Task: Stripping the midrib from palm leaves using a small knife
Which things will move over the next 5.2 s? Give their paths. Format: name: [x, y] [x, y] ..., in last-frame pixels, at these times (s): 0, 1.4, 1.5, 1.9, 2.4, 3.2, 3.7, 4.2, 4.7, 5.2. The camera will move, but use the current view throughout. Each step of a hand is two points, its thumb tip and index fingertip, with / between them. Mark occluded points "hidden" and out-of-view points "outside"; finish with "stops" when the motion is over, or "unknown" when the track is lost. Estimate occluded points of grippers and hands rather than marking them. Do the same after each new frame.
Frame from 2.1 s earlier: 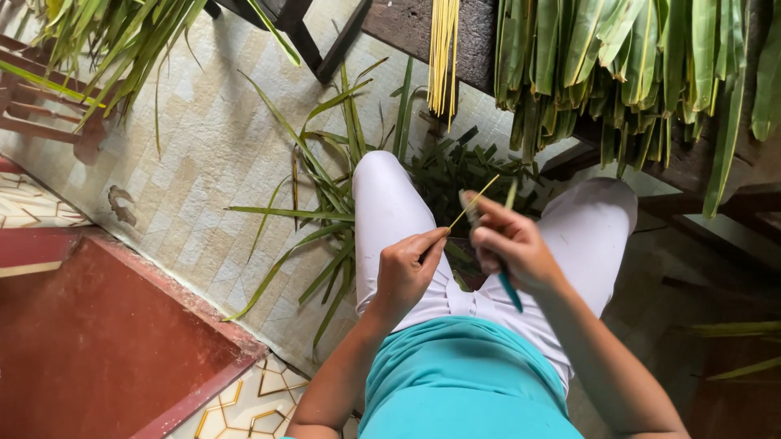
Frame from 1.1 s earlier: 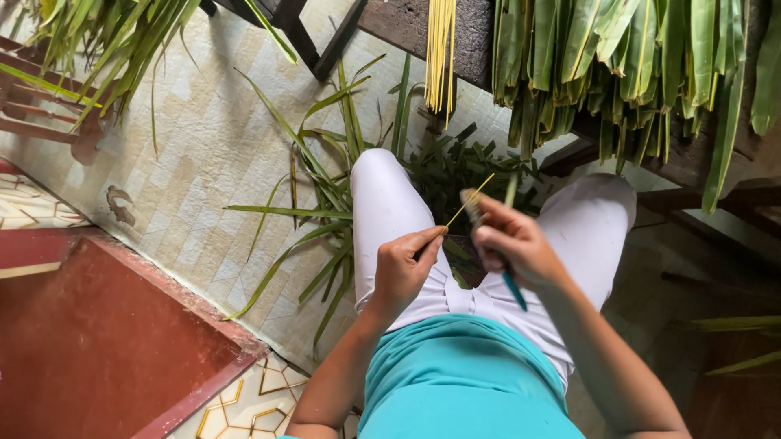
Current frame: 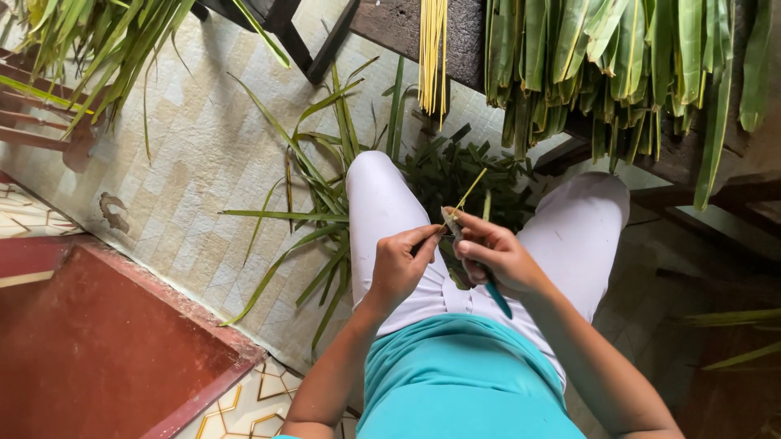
small knife with teal handle: [477, 265] [523, 235] [505, 251] [509, 236] [503, 240] [500, 251] [515, 233] [501, 243] [475, 234] [468, 240]
thin yellow palm midrib: [449, 219] [443, 225] [444, 222] [447, 229] [447, 223] [444, 221] [448, 230] [375, 98] [454, 14] hidden
left hand: [434, 236]/[443, 230] [432, 241]/[440, 238] [434, 237]/[441, 235] [437, 243]/[443, 237] [436, 235]/[443, 227] [434, 234]/[439, 227] [435, 242]/[443, 234] [456, 185]/[465, 175] [446, 147]/[451, 125] [431, 84]/[431, 64]
right hand: [463, 245]/[455, 208] [517, 195]/[513, 159] [491, 219]/[489, 184] [501, 203]/[495, 167] [492, 207]/[484, 173] [489, 216]/[485, 179] [501, 202]/[500, 173] [487, 220]/[487, 220] [468, 203]/[463, 198] [451, 222]/[471, 191]

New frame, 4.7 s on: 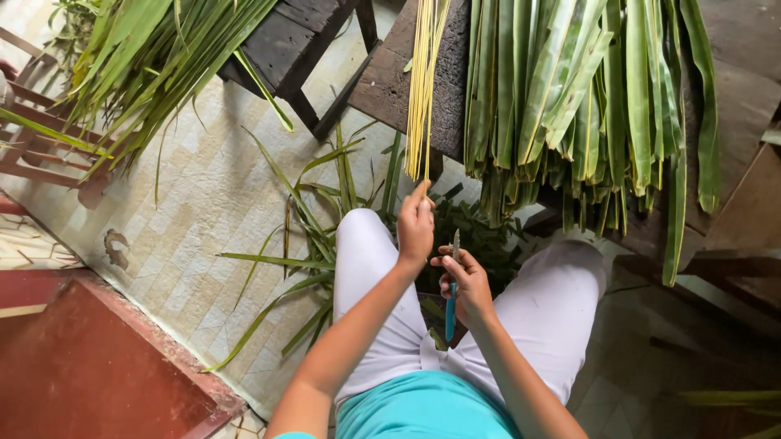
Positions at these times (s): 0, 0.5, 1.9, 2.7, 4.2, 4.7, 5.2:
small knife with teal handle: [453, 287] [448, 290] [453, 284] [454, 277] [454, 300] [445, 288] [441, 275]
long green palm leaf: hidden hidden [457, 70] [458, 126] [495, 147] [498, 151] [490, 147]
left hand: [424, 202]/[429, 181] [414, 141]/[414, 122] [433, 124]/[440, 122] [420, 226]/[432, 228] [416, 256]/[424, 273] [418, 258]/[423, 280] [419, 262]/[421, 280]
right hand: [446, 255]/[442, 250] [431, 272]/[452, 241] [442, 264]/[445, 241] [442, 251]/[441, 217] [440, 277]/[427, 246] [444, 280]/[428, 258] [442, 275]/[434, 244]

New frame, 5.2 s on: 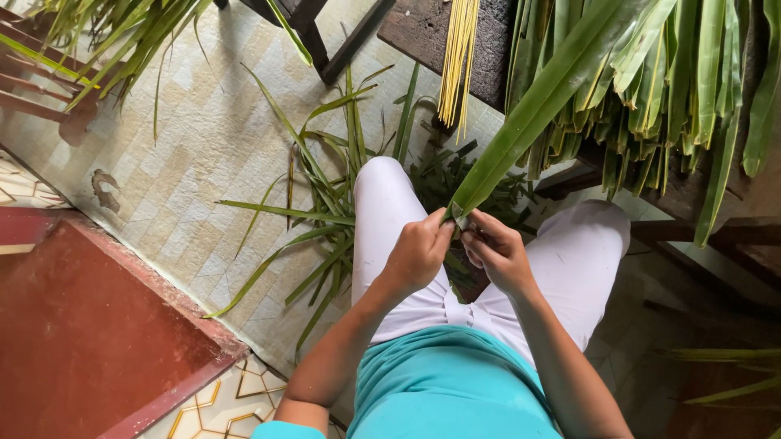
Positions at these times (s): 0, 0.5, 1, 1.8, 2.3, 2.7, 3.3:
small knife with teal handle: [467, 238] [502, 238] [505, 244] [505, 236] [511, 220] [494, 232] [479, 245]
long green palm leaf: [539, 104] [513, 104] [536, 110] [531, 106] [533, 123] [513, 117] [493, 132]
left hand: [451, 221]/[450, 240] [452, 238]/[454, 257] [454, 246]/[449, 257] [459, 239]/[473, 207] [427, 272]/[439, 220] [452, 230]/[467, 191] [456, 226]/[461, 187]
right hand: [467, 238]/[463, 205] [491, 207]/[492, 174] [496, 211]/[498, 176] [501, 199]/[507, 166] [509, 185]/[521, 151] [487, 203]/[496, 172] [472, 216]/[479, 184]

